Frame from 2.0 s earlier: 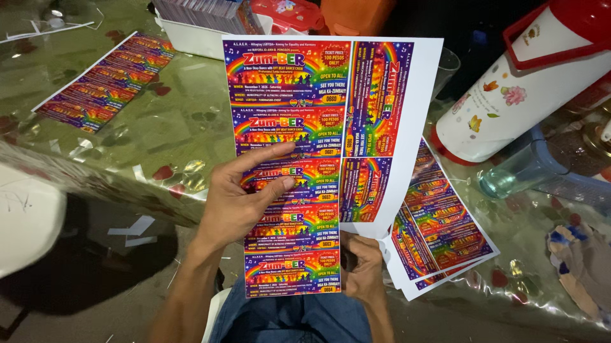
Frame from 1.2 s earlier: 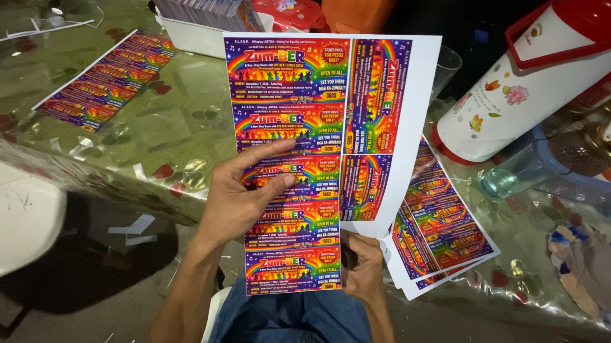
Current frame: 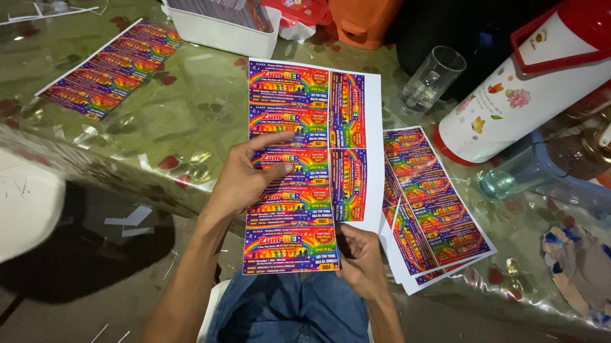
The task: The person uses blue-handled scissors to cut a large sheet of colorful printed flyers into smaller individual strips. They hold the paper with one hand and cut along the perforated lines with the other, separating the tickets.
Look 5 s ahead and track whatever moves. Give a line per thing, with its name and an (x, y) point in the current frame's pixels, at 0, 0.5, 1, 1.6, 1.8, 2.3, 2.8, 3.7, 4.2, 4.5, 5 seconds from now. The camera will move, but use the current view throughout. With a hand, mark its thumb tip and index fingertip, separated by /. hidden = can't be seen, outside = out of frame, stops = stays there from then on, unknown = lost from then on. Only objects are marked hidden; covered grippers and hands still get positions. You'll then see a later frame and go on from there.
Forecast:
left hand: (293, 167)/(294, 136) (293, 171)/(294, 138) (294, 171)/(294, 137) (293, 172)/(294, 136) (294, 171)/(294, 136) (294, 170)/(295, 135) (295, 171)/(297, 137) (285, 165)/(286, 135) (287, 172)/(291, 144) (288, 174)/(294, 148) (284, 171)/(288, 143)
right hand: (327, 249)/(319, 232) (324, 252)/(317, 232) (323, 255)/(318, 232) (317, 255)/(316, 235) (316, 256)/(316, 236) (318, 252)/(318, 235) (327, 254)/(322, 237) (329, 239)/(322, 226) (329, 239)/(319, 217) (327, 231)/(319, 212) (325, 240)/(315, 215)

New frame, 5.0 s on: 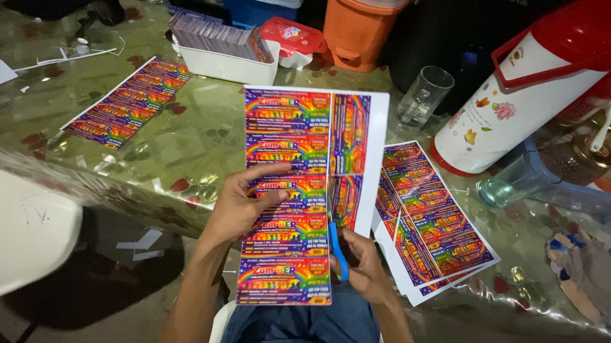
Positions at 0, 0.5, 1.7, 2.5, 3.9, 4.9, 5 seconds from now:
right hand: (328, 259)/(319, 235) (330, 263)/(324, 245) (336, 271)/(328, 257) (333, 271)/(327, 259) (333, 270)/(327, 247) stops

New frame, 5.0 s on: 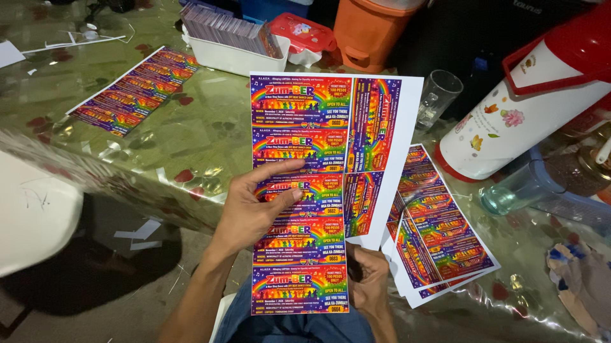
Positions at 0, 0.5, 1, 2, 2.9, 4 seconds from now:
colorful printed ticket sheet: (326, 185) (325, 186) (324, 188) (313, 193) stops
left hand: (302, 194)/(304, 164) (302, 194)/(304, 163) (301, 195)/(303, 164) (294, 200)/(297, 176) (294, 191)/(296, 172) (296, 187)/(295, 169)
right hand: (336, 268)/(333, 243) (334, 266)/(333, 240) (331, 269)/(332, 245) (318, 265)/(319, 247) (315, 267)/(312, 256) (315, 268)/(313, 253)

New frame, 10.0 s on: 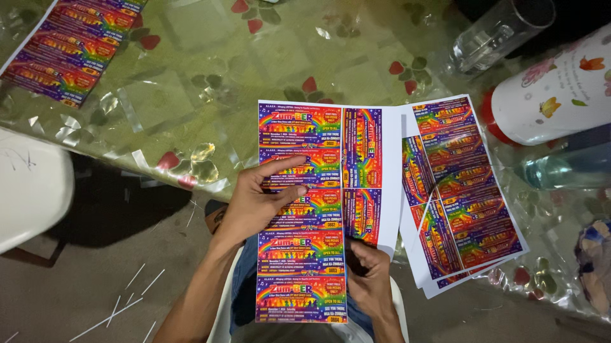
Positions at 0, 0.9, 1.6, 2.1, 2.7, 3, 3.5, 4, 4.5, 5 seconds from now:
right hand: (332, 262)/(329, 244) (332, 259)/(329, 237) (334, 259)/(330, 242) (336, 257)/(333, 238) (336, 257)/(334, 240) (340, 257)/(335, 236) (343, 258)/(337, 239) (343, 253)/(343, 234) (341, 251)/(337, 234) (339, 250)/(336, 232)

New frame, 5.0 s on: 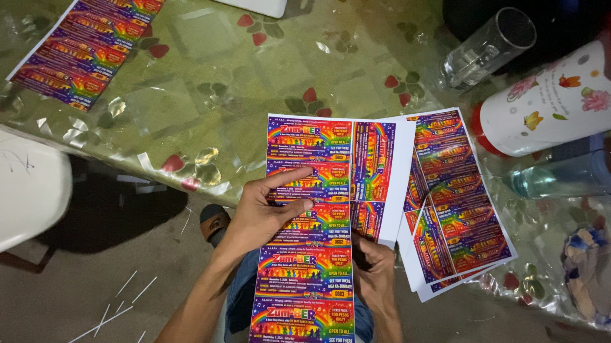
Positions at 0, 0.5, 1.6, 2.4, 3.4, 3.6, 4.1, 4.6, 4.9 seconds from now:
colorful printed ticket sheet: (331, 212) (332, 212) (333, 211) (332, 211) (333, 204) (333, 204) (332, 199) stops
blue-handled scissors: hidden hidden hidden (355, 216) hidden hidden (347, 207) stops
left hand: (310, 204)/(314, 171) (311, 203)/(315, 170) (312, 204)/(315, 170) (310, 201)/(314, 168) (311, 200)/(315, 169) (311, 201)/(315, 170) (307, 151)/(286, 88) (337, 139)/(339, 129) (343, 139)/(346, 136)
right hand: (339, 254)/(335, 236) (338, 254)/(336, 235) (340, 255)/(339, 237) (348, 241)/(342, 234) (339, 240)/(336, 222) (339, 242)/(336, 222) (338, 236)/(332, 220) (337, 231)/(332, 226) (339, 229)/(333, 224)

